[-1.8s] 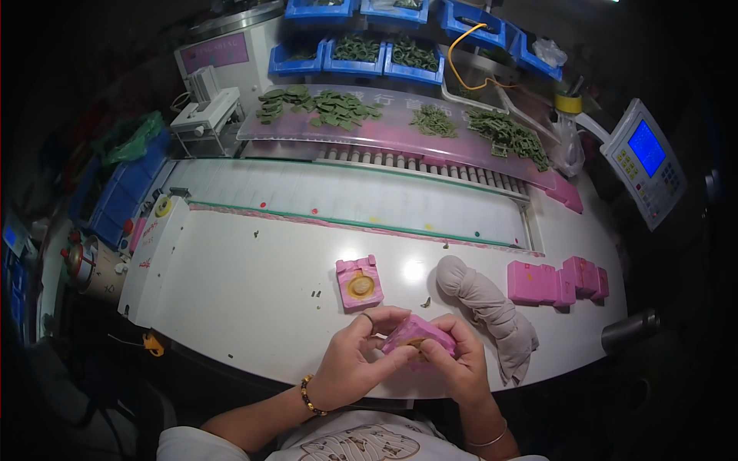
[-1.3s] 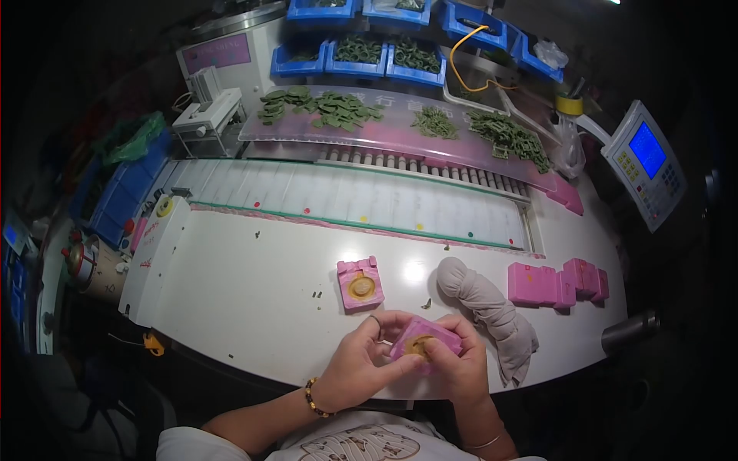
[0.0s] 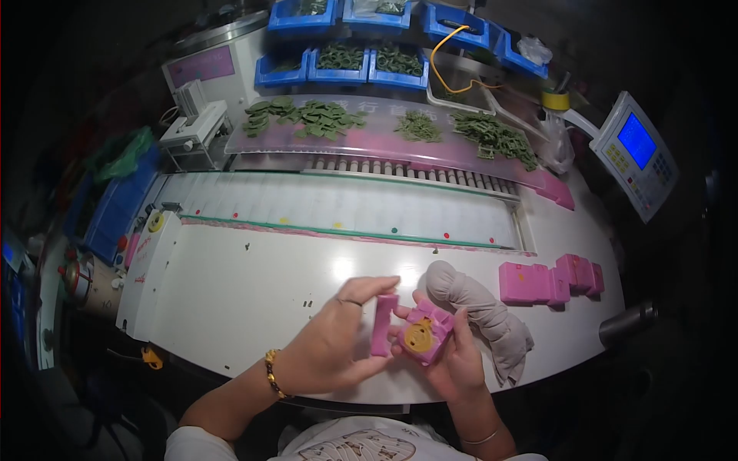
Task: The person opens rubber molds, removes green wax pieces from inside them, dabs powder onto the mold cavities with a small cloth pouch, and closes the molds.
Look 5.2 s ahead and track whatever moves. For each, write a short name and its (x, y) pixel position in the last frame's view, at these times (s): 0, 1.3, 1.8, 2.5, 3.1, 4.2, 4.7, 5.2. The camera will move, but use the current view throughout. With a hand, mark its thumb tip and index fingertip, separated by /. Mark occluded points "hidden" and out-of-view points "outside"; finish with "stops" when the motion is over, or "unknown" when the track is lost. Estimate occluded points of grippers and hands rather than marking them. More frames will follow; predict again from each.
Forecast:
pink rubber mold half with yellow cavity: (424, 333) (417, 347) (419, 363) (412, 334) (437, 323) (413, 365) (436, 335) (416, 324)
pink rubber mold half with ring cavity: (383, 325) (429, 331) (419, 348) (405, 322) (430, 308) (411, 352) (429, 319) (405, 311)
left hand: (385, 357)/(394, 283) (409, 379)/(388, 295) (395, 380)/(398, 334) (395, 351)/(385, 319) (392, 372)/(401, 335) (395, 364)/(422, 306) (379, 342)/(383, 328) (406, 355)/(395, 337)
right hand: (463, 306)/(413, 297) (395, 360)/(412, 299) (406, 373)/(412, 332) (420, 348)/(425, 289) (425, 331)/(442, 294) (423, 361)/(413, 337) (429, 348)/(448, 301) (400, 339)/(431, 302)

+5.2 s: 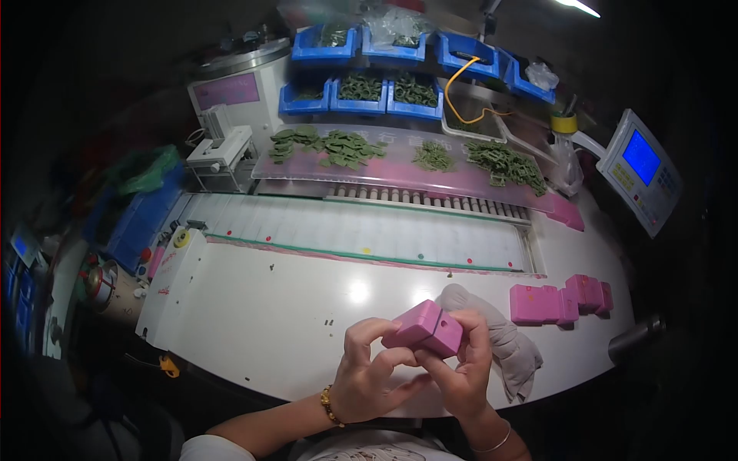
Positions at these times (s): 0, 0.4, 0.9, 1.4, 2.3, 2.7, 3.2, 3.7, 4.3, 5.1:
pink rubber mold half with yellow cavity: (430, 338) (375, 292) (294, 201) (258, 202) (258, 202) (258, 202) (258, 202) (258, 202) hidden hidden
pink rubber mold half with ring cavity: (421, 325) (367, 282) (294, 193) (257, 194) (257, 194) (257, 194) (257, 194) (257, 194) hidden hidden
grey cloth powder pouch: (498, 334) (498, 334) (498, 334) (484, 321) (550, 308) (546, 320) (546, 320) (546, 320) (546, 320) (580, 344)
pink rubber mold block: (525, 303) (525, 303) (525, 303) (525, 303) (525, 303) (525, 303) (525, 303) (525, 303) (525, 303) (542, 304)
small green wax scrap: (433, 327) (433, 327) (433, 327) (433, 327) (422, 352) (417, 365) hidden hidden hidden hidden
left hand: (420, 369)/(411, 350) (371, 310)/(360, 279) (292, 213)/(274, 202) (239, 260)/(219, 237) (468, 332)/(474, 288) (383, 388)/(401, 353) (308, 441)/(310, 424) (293, 437)/(291, 423) (332, 431)/(335, 423) (526, 331)/(541, 292)
right hand: (415, 353)/(444, 321) (413, 344)/(423, 305) (450, 344)/(465, 314) (483, 343)/(495, 302) (514, 328)/(535, 298) (430, 380)/(445, 313) (289, 396)/(270, 334) (240, 441)/(213, 400) (507, 319)/(535, 278) (585, 322)/(590, 309)

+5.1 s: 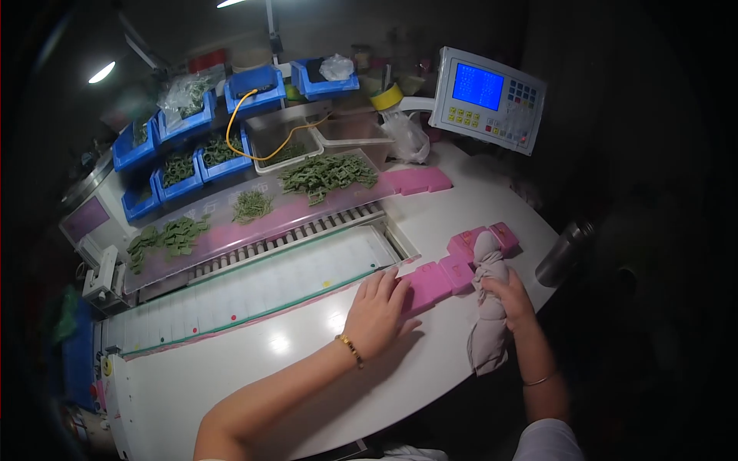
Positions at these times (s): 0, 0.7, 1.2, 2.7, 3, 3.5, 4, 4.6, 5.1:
grey cloth powder pouch: (491, 300) (508, 256) (500, 264) (370, 315) (388, 321) stops
pink rubber mold block: (413, 293) (403, 281) (382, 293) (153, 393) stops
pink rubber mold block: (434, 282) (433, 274) hidden (170, 389) stops
pink rubber mold block marked 8: (457, 273) (450, 262) (442, 274) (185, 385) stops
tall pink rubber mold with band: (465, 245) (468, 248) (459, 260) (205, 374) stops
pink rubber mold block marked 8: (481, 236) (483, 240) (473, 252) (223, 366) (231, 366) stops
pink rubber mold with yellow lining: (504, 237) (504, 237) (484, 244) (268, 363) (338, 403) (328, 388) (327, 388) (313, 397) (312, 396)
left hand: (415, 322)/(408, 281) (440, 292)/(423, 257) (431, 303)/(421, 269) (281, 390)/(258, 339) (311, 424)/(303, 386) (324, 423)/(293, 404) (320, 445)/(311, 437) (274, 427)/(245, 385) (281, 419)/(274, 387)
right hand: (484, 278)/(487, 261) (506, 230)/(515, 219) (489, 234)/(487, 234) (364, 338)/(356, 297) (315, 402)/(303, 365) (297, 422)/(309, 360) (313, 411)/(309, 372) (311, 417)/(293, 385) (324, 411)/(306, 390)

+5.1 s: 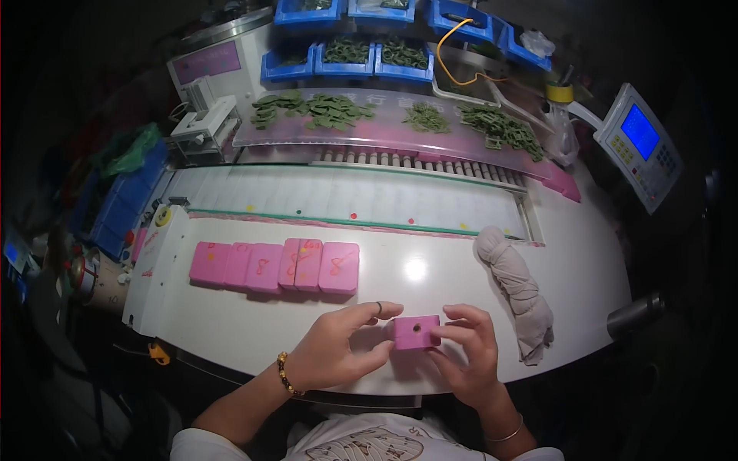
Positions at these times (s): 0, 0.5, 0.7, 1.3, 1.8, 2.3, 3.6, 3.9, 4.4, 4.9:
left hand: (387, 346)/(398, 307) (395, 321)/(402, 306) (395, 318)/(403, 303) (391, 324)/(402, 316) (402, 326)/(403, 313) (408, 377)/(408, 320) (411, 372)/(403, 316) (410, 370)/(400, 320) (408, 370)/(395, 325) (412, 370)/(403, 327)
right hand: (427, 352)/(435, 323) (428, 352)/(416, 336) (427, 352)/(419, 342) (423, 374)/(419, 368) (423, 380)/(421, 377) (418, 392)/(419, 380) (433, 309)/(433, 284) (419, 317)/(416, 296) (415, 309)/(415, 297) (417, 309)/(424, 301)

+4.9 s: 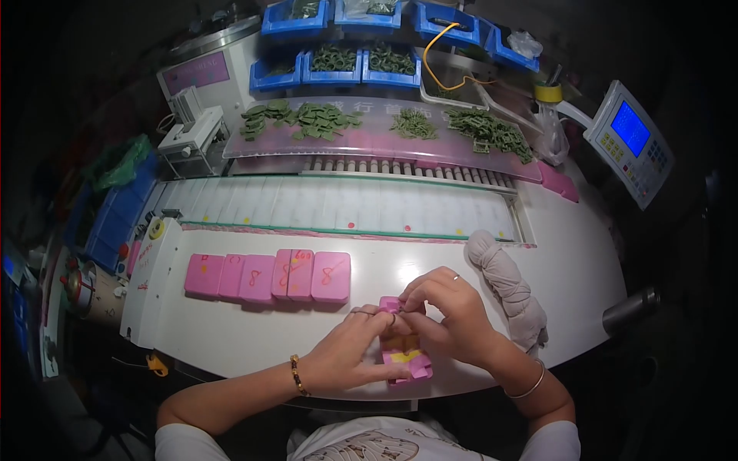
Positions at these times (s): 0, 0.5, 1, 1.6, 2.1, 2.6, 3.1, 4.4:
grey cloth powder pouch: (512, 289) (512, 289) (504, 287) (467, 313) (471, 339) (501, 301) (521, 306) (521, 306)
pink rubber mold with yellow lining: (404, 340) (404, 340) (403, 336) (404, 339) (404, 344) (412, 352) (402, 362) (413, 327)
green wax ring: (434, 284) (434, 284) (434, 284) (434, 284) (434, 284) (434, 284) (439, 284) (446, 304)
pink and yellow mold core insert: (432, 288) (432, 288) (432, 288) (432, 288) (432, 288) (432, 288) (441, 289) (435, 306)
small green wax sprue: hidden (425, 260) (399, 259) stops
left hand: (406, 376)/(396, 334) (407, 376)/(412, 320) (410, 375)/(410, 307) (413, 379)/(405, 315) (410, 385)/(412, 322) (407, 382)/(419, 370) (404, 397)/(420, 389) (414, 311)/(413, 299)
right hand: (409, 315)/(415, 308) (432, 263)/(434, 251) (495, 289)/(498, 249) (444, 345)/(423, 326) (463, 366)/(432, 351) (493, 315)/(491, 279) (447, 293)/(452, 281) (445, 315)/(456, 290)

